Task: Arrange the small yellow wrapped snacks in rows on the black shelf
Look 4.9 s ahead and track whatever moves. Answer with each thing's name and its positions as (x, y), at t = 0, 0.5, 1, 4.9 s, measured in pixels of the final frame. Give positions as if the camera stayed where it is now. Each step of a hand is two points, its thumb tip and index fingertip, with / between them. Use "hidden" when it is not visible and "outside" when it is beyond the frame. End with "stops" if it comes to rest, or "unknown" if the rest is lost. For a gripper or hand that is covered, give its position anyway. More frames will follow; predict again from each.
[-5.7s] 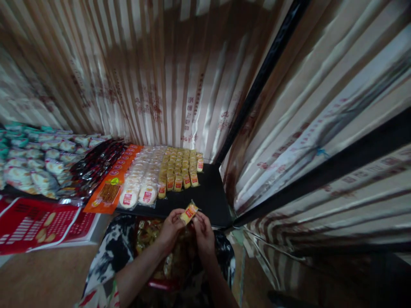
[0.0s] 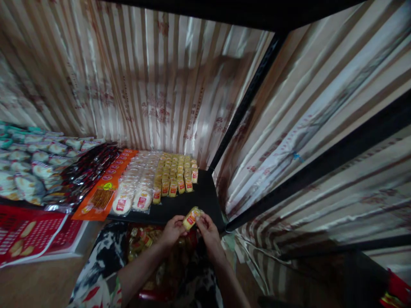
small yellow wrapped snack: (191, 219) (204, 198) (201, 179) (195, 180)
left hand: (191, 226)/(187, 220) (198, 208)/(198, 200) (203, 187)/(203, 183) (154, 233)/(154, 234)
right hand: (196, 218)/(197, 214) (204, 201)/(206, 195) (202, 182)/(203, 176) (175, 240)/(172, 229)

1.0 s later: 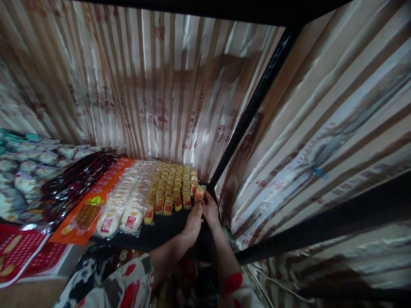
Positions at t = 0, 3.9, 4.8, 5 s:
small yellow wrapped snack: hidden (151, 266) (168, 260) (174, 255)
left hand: (201, 206)/(202, 200) (142, 262)/(142, 263) (160, 247)/(161, 258) (170, 251)/(169, 250)
right hand: (202, 198)/(203, 190) (165, 274)/(163, 257) (177, 264)/(176, 265) (181, 262)/(178, 262)

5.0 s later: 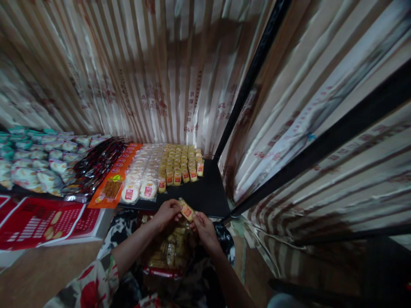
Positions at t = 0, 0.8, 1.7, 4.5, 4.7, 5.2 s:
small yellow wrapped snack: (187, 210) (208, 182) (202, 173) (199, 170) stops
left hand: (184, 207)/(183, 207) (201, 184)/(202, 177) (200, 188)/(204, 177) (207, 190)/(208, 182) (206, 206)/(208, 200) (149, 232)/(151, 228)
right hand: (193, 215)/(191, 216) (205, 187)/(210, 182) (206, 175)/(206, 171) unknown

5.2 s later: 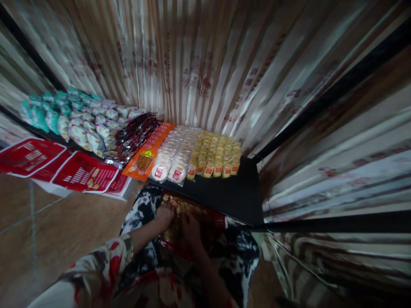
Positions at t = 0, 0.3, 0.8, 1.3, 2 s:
small yellow wrapped snack: hidden hidden (183, 216) (200, 213) (223, 206)
left hand: (171, 213)/(173, 210) (170, 216)/(171, 216) (182, 207)/(182, 208) (195, 204)/(192, 207) (215, 209)/(215, 204)
right hand: (184, 215)/(179, 214) (181, 219)/(176, 217) (186, 224)/(184, 217) (208, 218)/(208, 213) (236, 209)/(233, 205)

